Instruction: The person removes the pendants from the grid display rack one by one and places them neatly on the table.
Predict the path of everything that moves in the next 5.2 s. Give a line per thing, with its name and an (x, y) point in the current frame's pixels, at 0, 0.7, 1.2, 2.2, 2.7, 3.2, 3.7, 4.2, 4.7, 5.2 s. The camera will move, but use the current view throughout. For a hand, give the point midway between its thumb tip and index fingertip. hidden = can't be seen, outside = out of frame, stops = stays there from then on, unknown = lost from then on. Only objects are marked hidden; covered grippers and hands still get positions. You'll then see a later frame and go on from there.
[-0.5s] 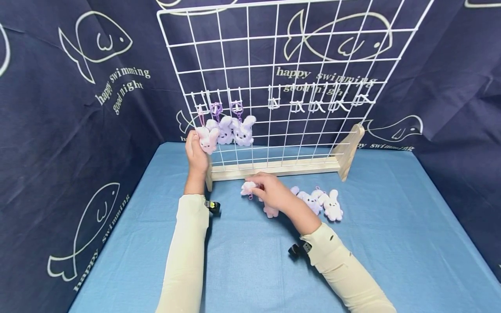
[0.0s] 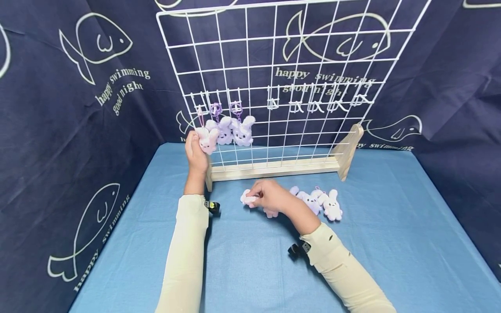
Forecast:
purple plush bunny pendant: (243, 132) (243, 132) (243, 132) (243, 132) (243, 136) (245, 143) (249, 142) (248, 149) (248, 154) (249, 155)
right hand: (252, 201) (260, 208) (258, 202) (262, 143) (261, 141) (256, 139) (260, 137) (259, 143) (262, 145) (264, 150)

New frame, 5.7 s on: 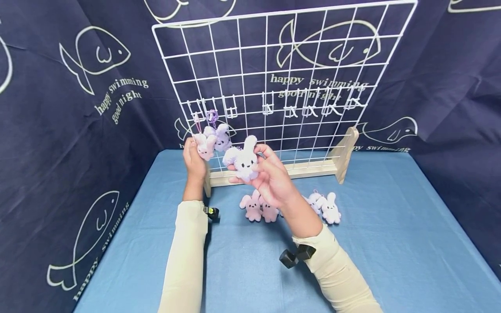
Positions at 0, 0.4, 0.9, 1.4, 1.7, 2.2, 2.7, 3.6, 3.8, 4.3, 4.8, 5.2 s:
purple plush bunny pendant: (245, 162) (246, 165) (244, 166) (241, 165) (236, 167) (234, 176) (232, 185) (232, 198) stops
right hand: (259, 160) (251, 156) (251, 165) (247, 163) (244, 168) (241, 175) (240, 186) (239, 192) (238, 191) (235, 200) (238, 192) (235, 163)

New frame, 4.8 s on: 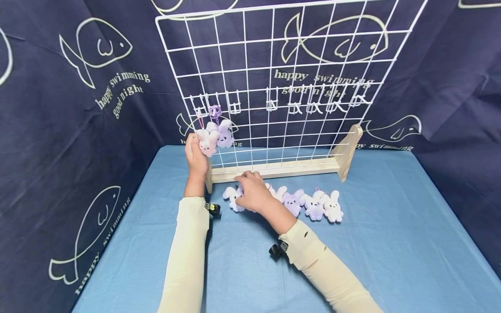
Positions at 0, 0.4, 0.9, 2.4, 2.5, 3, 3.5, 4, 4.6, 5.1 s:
purple plush bunny pendant: (224, 135) (224, 135) (224, 136) (233, 146) (233, 147) (230, 158) (231, 161) (225, 165) (226, 167) (227, 169)
right hand: (240, 189) (237, 160) (236, 146) (238, 149) (236, 150) (233, 161) (231, 164) (228, 168) (230, 174) (232, 177)

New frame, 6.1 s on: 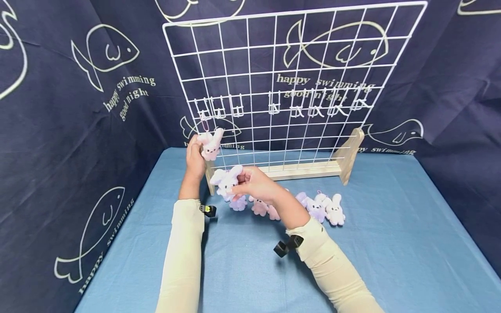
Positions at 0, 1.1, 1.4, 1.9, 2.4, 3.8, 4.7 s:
purple plush bunny pendant: (227, 183) (225, 181) (224, 183) (220, 187) (226, 193) (237, 200) (238, 204)
right hand: (232, 187) (231, 185) (231, 186) (227, 191) (233, 195) (240, 196) (244, 202)

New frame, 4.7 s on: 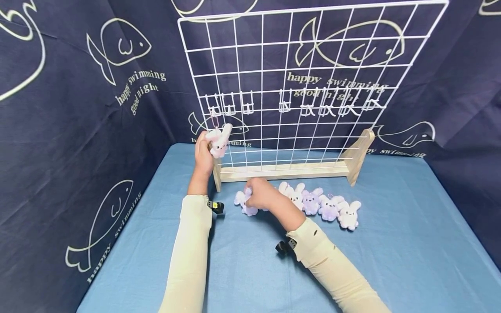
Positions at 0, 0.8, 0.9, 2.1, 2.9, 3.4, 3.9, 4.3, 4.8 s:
pink plush bunny pendant: (218, 143) (218, 143) (218, 143) (226, 150) (227, 152) (229, 162) (227, 164) (227, 165) (227, 169)
right hand: (251, 200) (236, 170) (236, 162) (237, 153) (238, 156) (235, 160) (233, 162) stops

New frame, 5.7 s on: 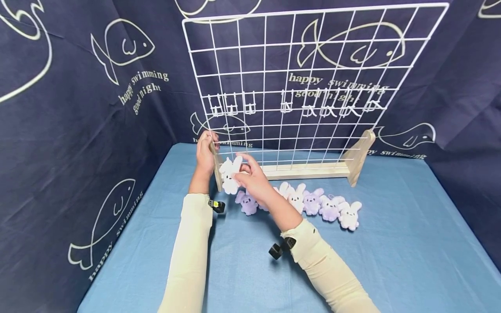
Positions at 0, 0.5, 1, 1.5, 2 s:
pink plush bunny pendant: (230, 176) (232, 181) (232, 188) (231, 194) (230, 197)
right hand: (238, 164) (239, 171) (237, 179) (235, 184) (235, 186)

